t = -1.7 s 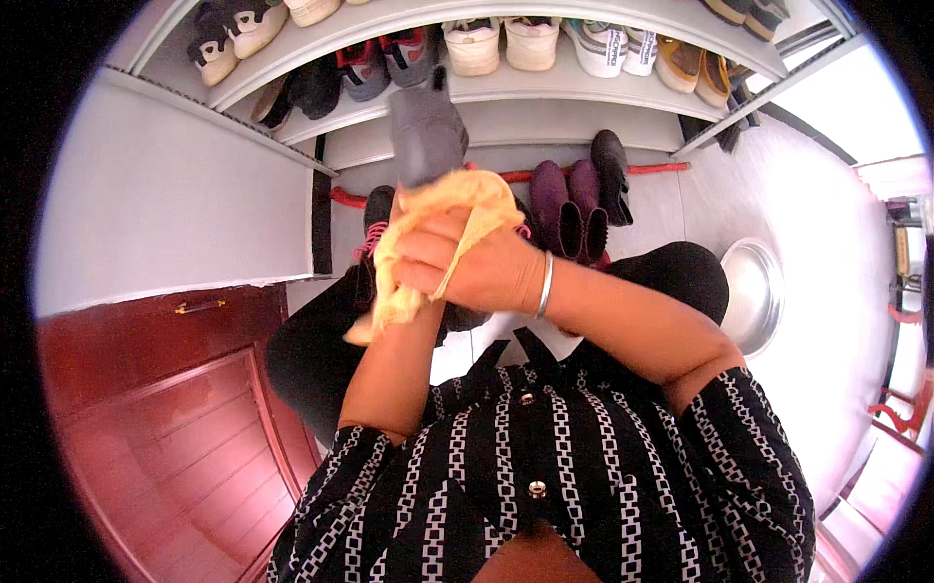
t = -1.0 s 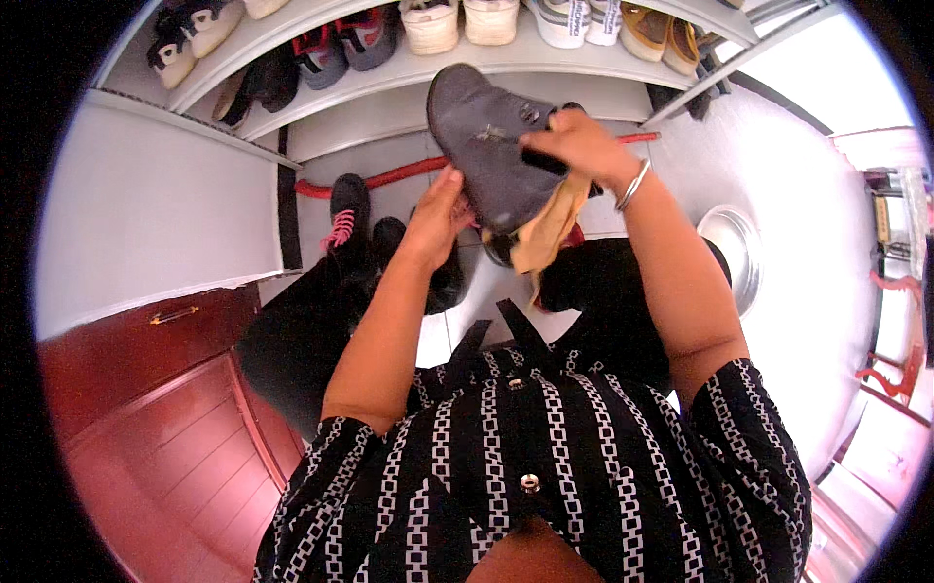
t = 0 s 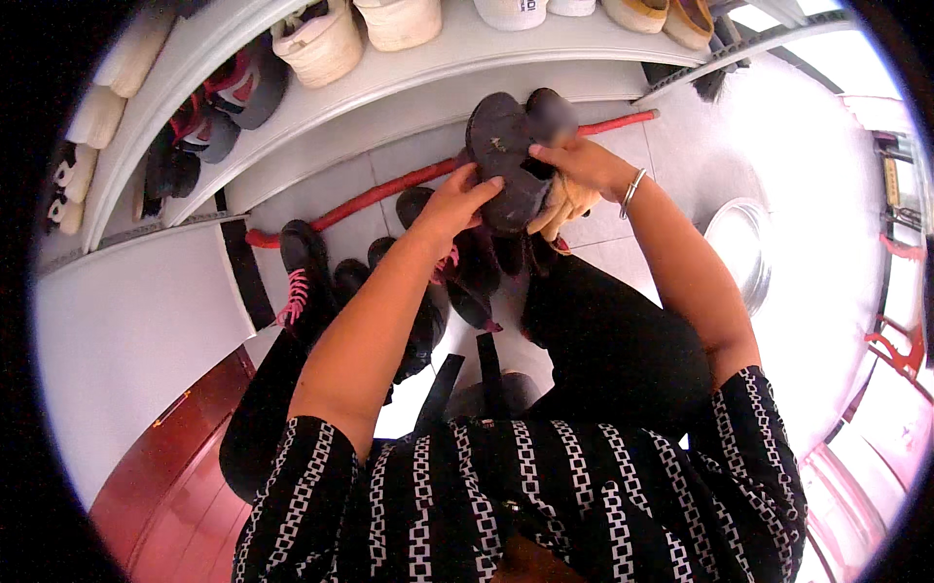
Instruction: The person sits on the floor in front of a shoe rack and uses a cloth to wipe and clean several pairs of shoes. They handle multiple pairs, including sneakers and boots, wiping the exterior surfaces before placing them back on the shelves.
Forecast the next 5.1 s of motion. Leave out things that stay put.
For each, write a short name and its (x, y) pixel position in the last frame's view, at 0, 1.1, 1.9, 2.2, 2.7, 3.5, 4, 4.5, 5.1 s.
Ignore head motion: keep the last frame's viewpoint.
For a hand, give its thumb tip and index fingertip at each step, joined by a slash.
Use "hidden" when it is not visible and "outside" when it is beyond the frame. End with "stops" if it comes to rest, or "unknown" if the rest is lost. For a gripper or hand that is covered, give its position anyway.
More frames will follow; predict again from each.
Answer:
yellow cloth: (563, 206) (631, 173) (249, 198) (267, 167) (343, 137) (283, 169) (313, 159) (347, 148) (501, 105)
left hand: (504, 183)/(480, 168) (353, 300)/(360, 281) (238, 193)/(233, 187) (275, 196)/(262, 184) (341, 123)/(340, 110) (271, 167)/(264, 161) (329, 102)/(326, 93) (337, 154)/(333, 138) (426, 107)/(422, 98)
right hand: (530, 160)/(539, 167) (620, 182)/(639, 173) (256, 199)/(246, 188) (300, 188)/(288, 174) (334, 134)/(326, 109) (272, 163)/(267, 147) (350, 105)/(353, 88) (346, 150)/(356, 136) (442, 111)/(459, 96)

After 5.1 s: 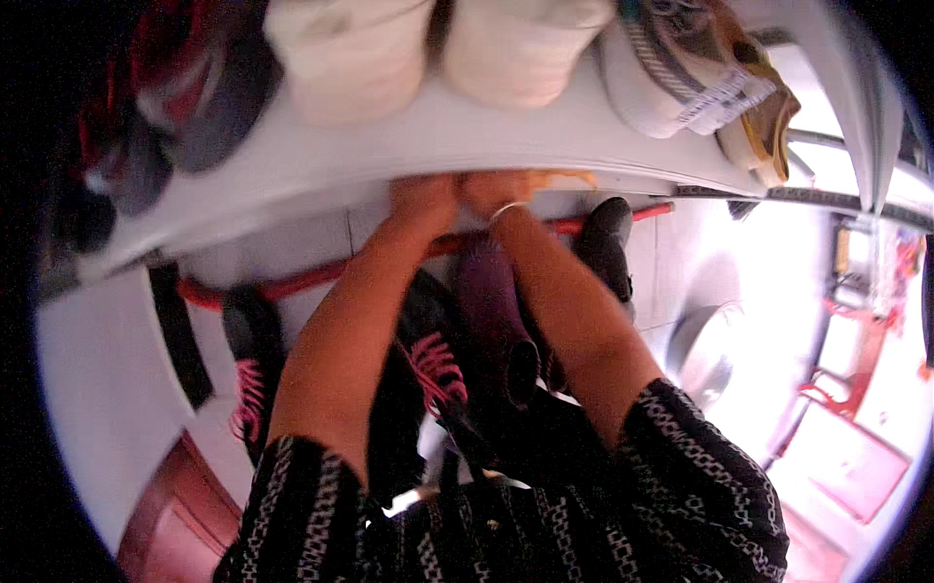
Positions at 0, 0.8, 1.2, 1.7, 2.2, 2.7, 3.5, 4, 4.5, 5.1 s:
yellow cloth: (533, 179) (611, 189) (390, 207) (370, 437) outside hidden outside outside outside (310, 537)
black boot with pink laces: (252, 379) (252, 379) (252, 379) (252, 379) (252, 379) (252, 379) (276, 354) (287, 343) (285, 341) (324, 404)
left hand: (448, 168)/(439, 153) (557, 203)/(561, 176) (291, 251)/(288, 235) (249, 438)/(253, 404) outside unknown
right hand: (458, 173)/(475, 155) (597, 188)/(619, 172) (342, 243)/(349, 212) (362, 416)/(358, 386) outside outside outside outside outside (318, 544)/(310, 519)

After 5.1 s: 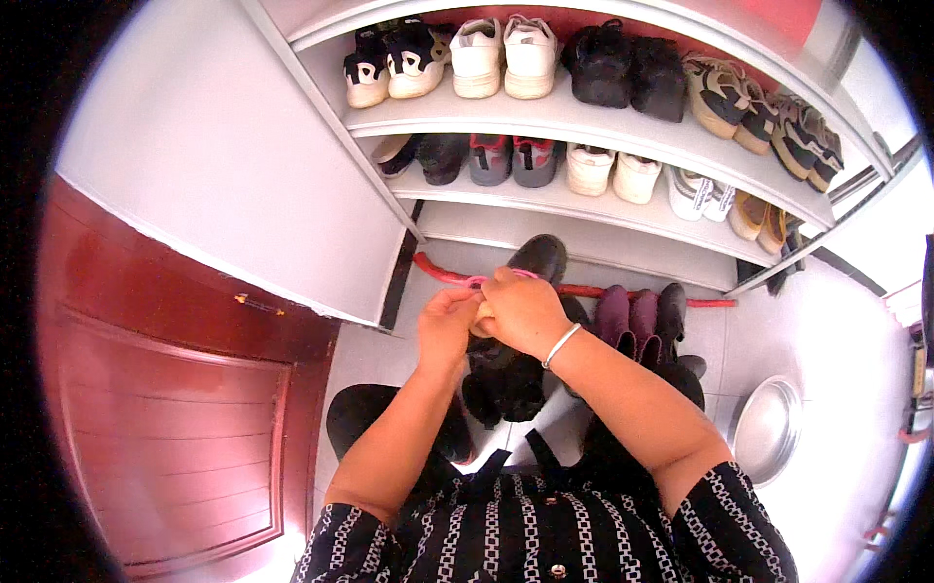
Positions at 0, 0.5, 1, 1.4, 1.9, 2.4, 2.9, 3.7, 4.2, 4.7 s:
yellow cloth: (483, 310) (544, 316) (510, 325) (533, 362) (604, 278) (628, 262) (625, 276) (683, 252) (676, 254) (707, 264)
black boot with pink laces: (518, 284) (540, 314) (556, 253) (541, 258) (527, 301) (510, 262) (561, 253) (635, 195) (616, 199) (648, 207)
beige stocking socks: hidden hidden hidden hidden hidden hidden hidden (340, 281) (376, 310) (525, 312)
left hand: (478, 295)/(475, 291) (524, 309)/(524, 298) (535, 312)/(541, 307) (526, 257)/(544, 245) (561, 291)/(564, 264) (522, 293)/(533, 275) (514, 309)/(525, 288) (327, 267)/(351, 248) (386, 269)/(386, 252) (522, 323)/(520, 311)
right hand: (485, 315)/(496, 298) (537, 311)/(550, 310) (505, 326)/(518, 322) (539, 338)/(522, 322) (505, 315)/(488, 282) (630, 233)/(638, 194) (633, 231)/(637, 214) (721, 199)/(705, 192) (713, 195)/(695, 192) (754, 220)/(733, 208)

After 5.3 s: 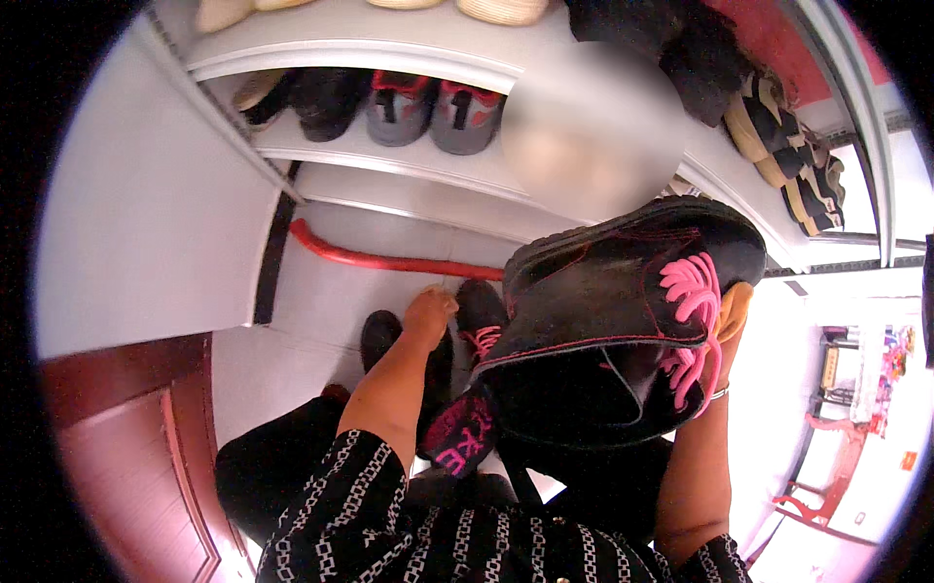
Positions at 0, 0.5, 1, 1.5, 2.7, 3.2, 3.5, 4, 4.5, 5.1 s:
yellow cloth: (734, 309) (608, 304) (575, 307) (569, 305) (557, 340) (586, 375) (580, 378) (453, 321) (497, 372) (487, 413)
black boot with pink laces: (620, 321) (501, 302) (437, 435) (425, 426) (444, 453) (513, 554) (490, 503) (380, 482) (434, 485) (358, 382)
beige stocking socks: (442, 297) (322, 377) stops
left hand: (444, 301)/(444, 295) (232, 324)/(231, 315) (300, 426)/(292, 402) (293, 407)/(280, 391) (387, 428)/(382, 366) (439, 504)/(460, 482) (422, 493)/(447, 468) (276, 408)/(335, 361) (324, 436)/(335, 416) (261, 381)/(292, 339)
right hand: (736, 290)/(707, 263) (671, 239)/(644, 230) (625, 246)/(605, 221) (613, 243)/(599, 218) (578, 281)/(570, 256) (588, 306)/(592, 257) (539, 317)/(540, 300) (460, 398)/(449, 379) (501, 371)/(525, 343) (400, 519)/(406, 508)

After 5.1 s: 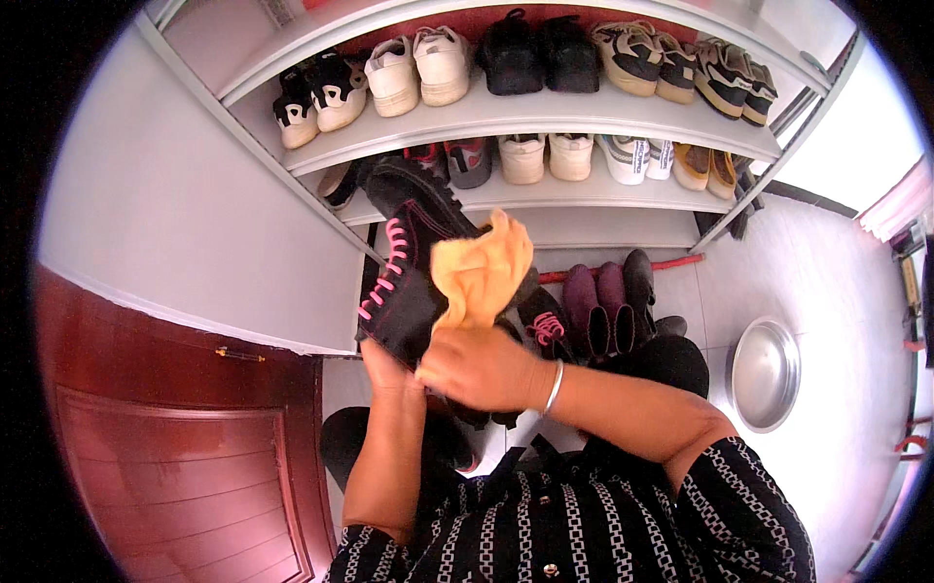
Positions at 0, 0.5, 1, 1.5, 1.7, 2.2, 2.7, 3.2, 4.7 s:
yellow cloth: (479, 277) (529, 352) (547, 289) (558, 276) (557, 309) (547, 297) (600, 244) (650, 301) (530, 265)
black boot with pink laces: (412, 270) (417, 262) (500, 331) (498, 352) (512, 389) (418, 300) (406, 326) stops
black boot with pink laces: (546, 328) (546, 328) (546, 328) (546, 328) (546, 328) (546, 328) (546, 328) (560, 327) (469, 279)
left hand: (364, 310)/(382, 280) (371, 318)/(396, 298) (499, 390)/(507, 367) (501, 415)/(497, 398) (512, 443)/(515, 405) (408, 316)/(409, 310) (518, 340)/(508, 327) (546, 322)/(550, 315) (495, 273)/(498, 249)
right hand: (439, 366)/(443, 356) (501, 286)/(475, 255) (472, 307)/(467, 314) (485, 302)/(484, 299) (451, 371)/(457, 368) (528, 240)/(540, 240) (603, 195)/(596, 199) (603, 241)/(601, 236) (516, 193)/(514, 163)

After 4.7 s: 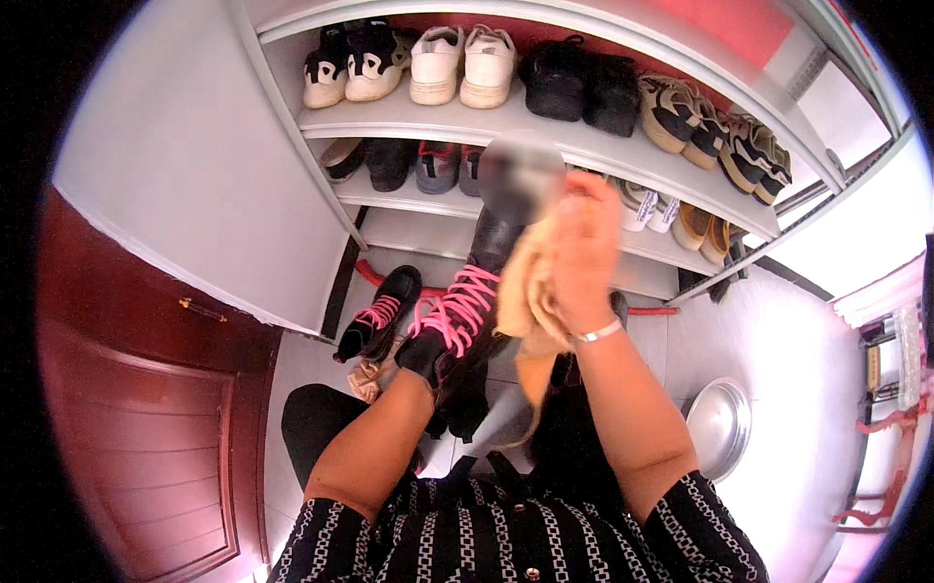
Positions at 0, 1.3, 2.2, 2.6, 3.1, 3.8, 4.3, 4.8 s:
yellow cloth: (533, 291) (501, 255) (514, 269) (510, 254) (494, 242) (408, 338) (494, 278) (498, 287)
black boot with pink laces: (467, 291) (466, 326) (430, 326) (427, 318) (426, 277) (450, 265) (433, 264) (389, 250)
left hand: (490, 289)/(495, 265) (481, 320)/(486, 292) (457, 324)/(461, 298) (473, 327)/(477, 302) (473, 309)/(474, 286) (496, 320)/(500, 293) (503, 316)/(499, 298) (453, 265)/(444, 231)
right hand: (538, 218)/(542, 187) (505, 300)/(474, 273) (513, 288)/(506, 273) (533, 262)/(523, 246) (510, 277)/(512, 255) (436, 344)/(428, 327) (496, 273)/(502, 251) (503, 279)/(494, 267)

